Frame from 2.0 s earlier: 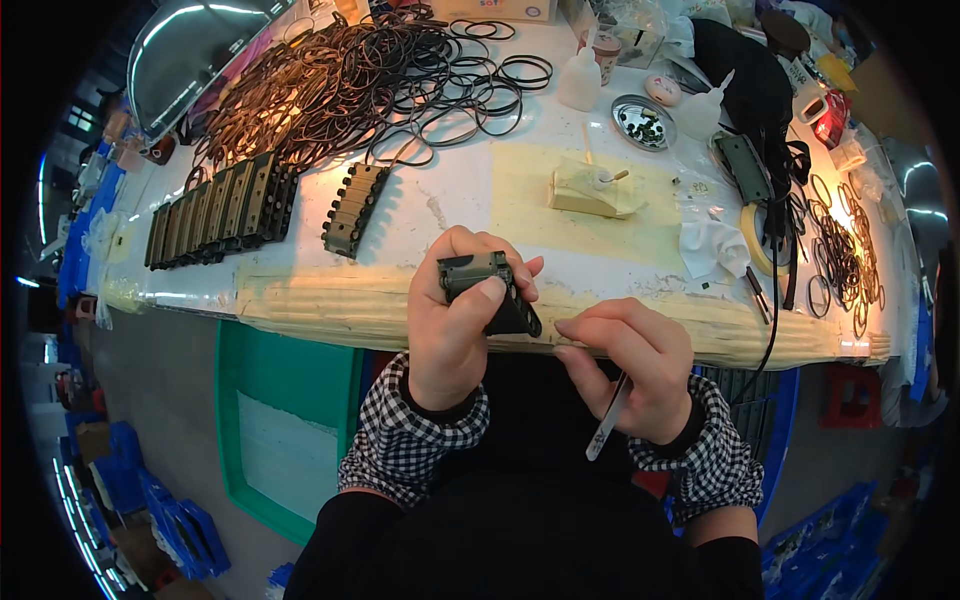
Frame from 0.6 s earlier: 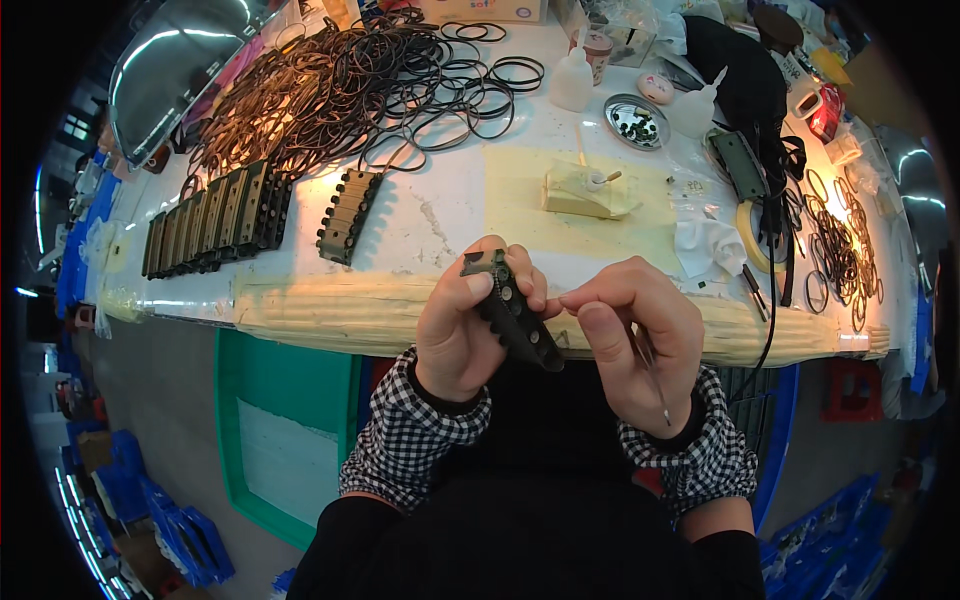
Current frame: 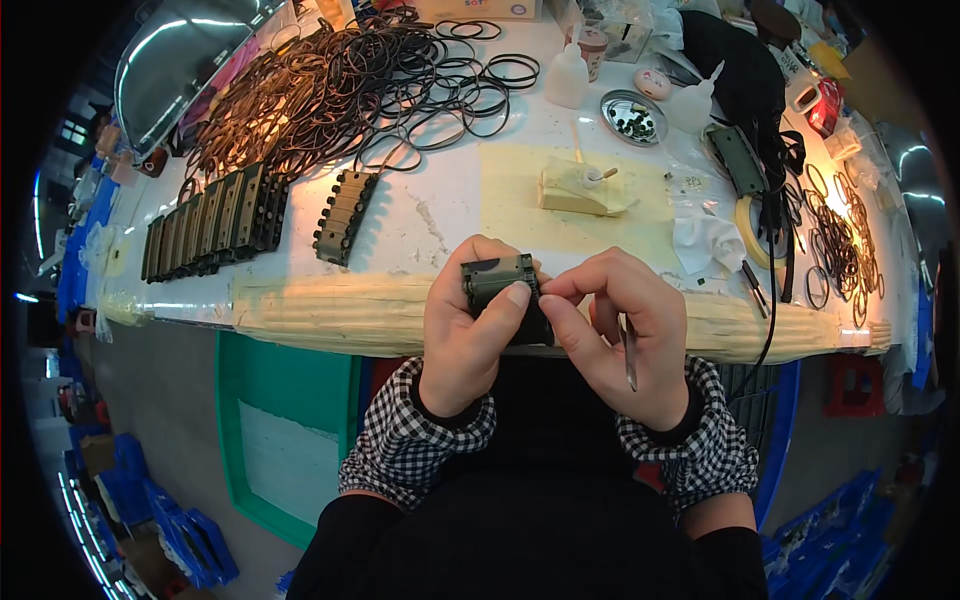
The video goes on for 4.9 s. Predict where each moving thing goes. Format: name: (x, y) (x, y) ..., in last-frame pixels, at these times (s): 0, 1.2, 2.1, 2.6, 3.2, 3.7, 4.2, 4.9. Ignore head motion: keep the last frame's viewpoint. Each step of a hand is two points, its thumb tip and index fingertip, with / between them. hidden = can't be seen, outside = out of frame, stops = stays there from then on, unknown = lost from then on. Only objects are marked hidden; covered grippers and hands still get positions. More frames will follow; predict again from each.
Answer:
dark green plastic model tank hull: (504, 294) (496, 305) (517, 328) (517, 329) (516, 323) (513, 322) (513, 327) (493, 303)
metal tweezers: (629, 345) (631, 343) (617, 344) (624, 344) (627, 348) (620, 347) (620, 364) (661, 326)
left hand: (522, 292)/(518, 273) (526, 313)/(517, 293) (476, 297)/(502, 293) (480, 302)/(510, 296) (489, 314)/(502, 296) (482, 313)/(502, 294) (483, 323)/(503, 299) (522, 315)/(513, 293)
right hand: (552, 306)/(559, 295) (548, 316)/(554, 307) (563, 353)/(568, 297) (556, 347)/(559, 303) (561, 337)/(559, 315) (555, 345)/(557, 310) (550, 357)/(555, 328) (635, 308)/(602, 293)

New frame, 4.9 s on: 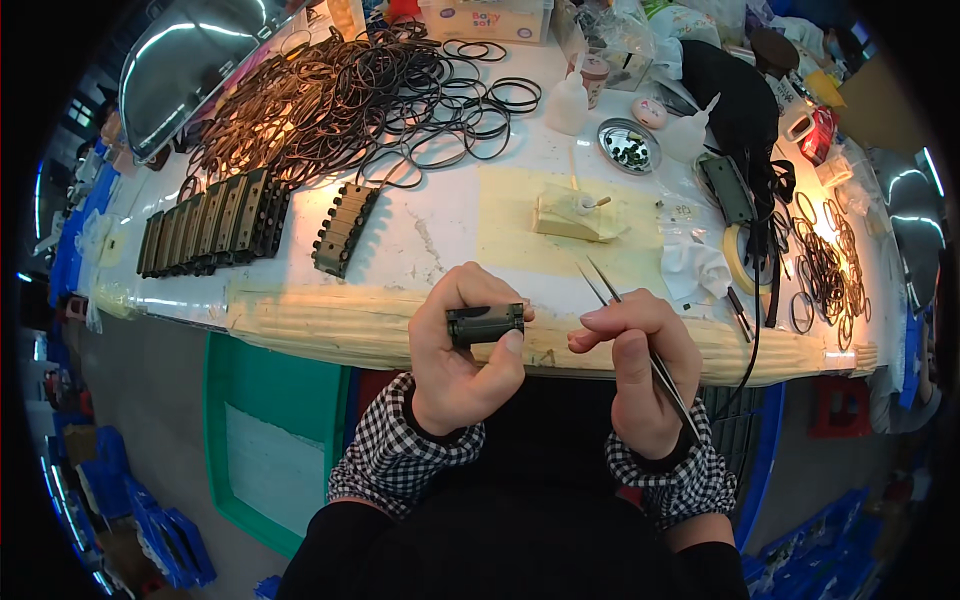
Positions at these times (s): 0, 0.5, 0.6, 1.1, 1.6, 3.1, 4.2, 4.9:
dark green plastic model tank hull: (486, 322) (536, 321) (536, 318) (536, 318) (535, 321) (535, 322) (526, 305) (522, 307)
metal tweezers: (645, 348) (644, 240) (640, 238) (640, 252) (638, 252) (637, 260) (649, 240) (623, 292)
small glue applicator stick: (600, 202) (600, 202) (599, 200) (571, 240) (563, 241) (566, 250) (594, 187) (594, 187)
left hand: (513, 335)/(505, 314) (504, 264)/(525, 271) (504, 261)/(525, 269) (500, 273)/(548, 268) (499, 275)/(548, 266) (500, 268)/(539, 271) (492, 268)/(517, 268) (479, 271)/(510, 273)
right hand: (621, 331)/(591, 316) (610, 214)/(620, 198) (610, 210)/(619, 196) (601, 226)/(593, 229) (600, 223)/(591, 227) (598, 230)/(593, 233) (601, 210)/(632, 168) (552, 295)/(549, 263)

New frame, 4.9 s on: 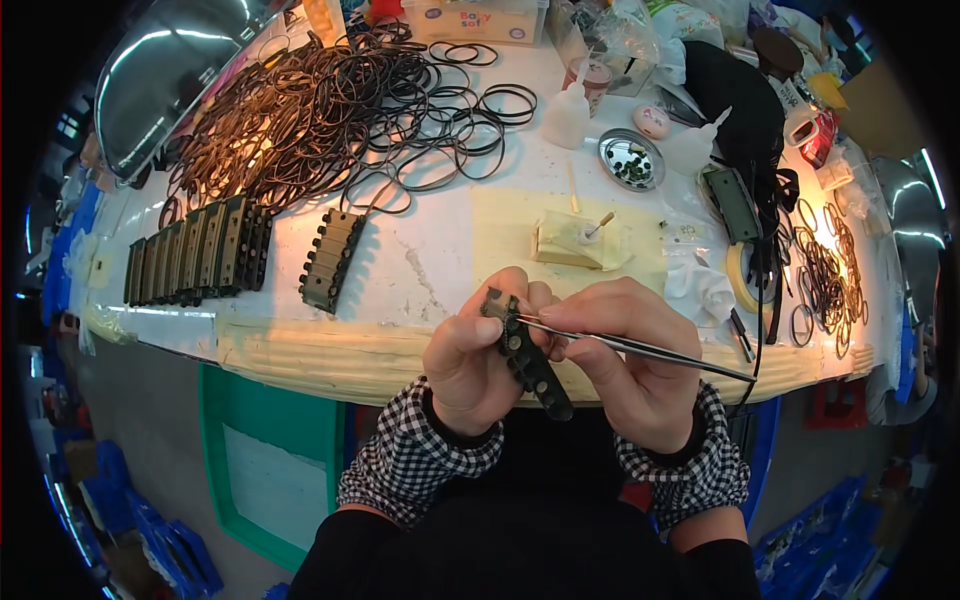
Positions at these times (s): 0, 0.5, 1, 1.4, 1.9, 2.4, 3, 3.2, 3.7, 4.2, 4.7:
dark green plastic model tank hull: (525, 354) (525, 352) (520, 352) (520, 352) (506, 338) (490, 334) (488, 333) (487, 333) (485, 354) (485, 359) (484, 367)
metal tweezers: (633, 346) (637, 374) (632, 394) (634, 393) (640, 382) (618, 338) (618, 335) (619, 335) (628, 358) (629, 366) (630, 375)
left hand: (479, 318)/(511, 316) (492, 347)/(514, 324) (492, 353)/(512, 325) (492, 356)/(511, 328) (514, 352)/(514, 327) (523, 344)/(508, 323) unknown
right hand: (558, 349)/(555, 316) (555, 356)/(557, 337) (548, 367)/(557, 347) (550, 370)/(557, 347) (565, 371)/(566, 347) (586, 348)/(567, 326) (585, 344)/(565, 322) (584, 346)/(564, 324) (583, 380)/(563, 352) (584, 387)/(565, 360) (583, 397)/(562, 369)

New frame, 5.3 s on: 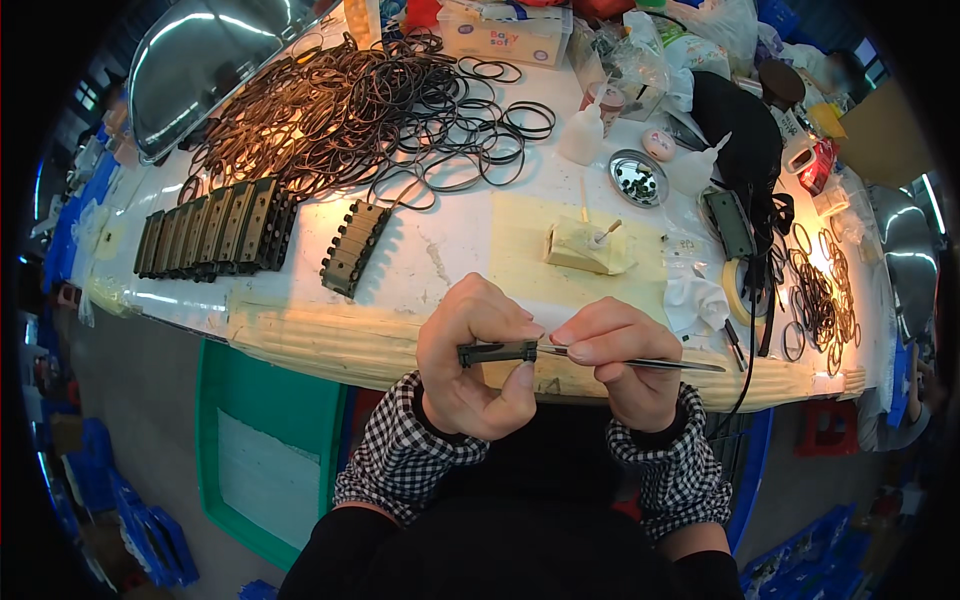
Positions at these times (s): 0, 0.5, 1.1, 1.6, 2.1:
dark green plastic model tank hull: (498, 351) (499, 352) (509, 324) stops
metal tweezers: (630, 360) (631, 360) (636, 319) (633, 310) (630, 308)
left hand: (526, 363)/(522, 334) (529, 364)/(522, 334) (531, 334)/(529, 306) (527, 336)/(532, 304) (524, 344)/(535, 305)
right hand: (595, 381)/(573, 354) (591, 380)/(572, 354) (609, 322)/(578, 307) (613, 301)/(578, 298) (616, 298)/(578, 297)

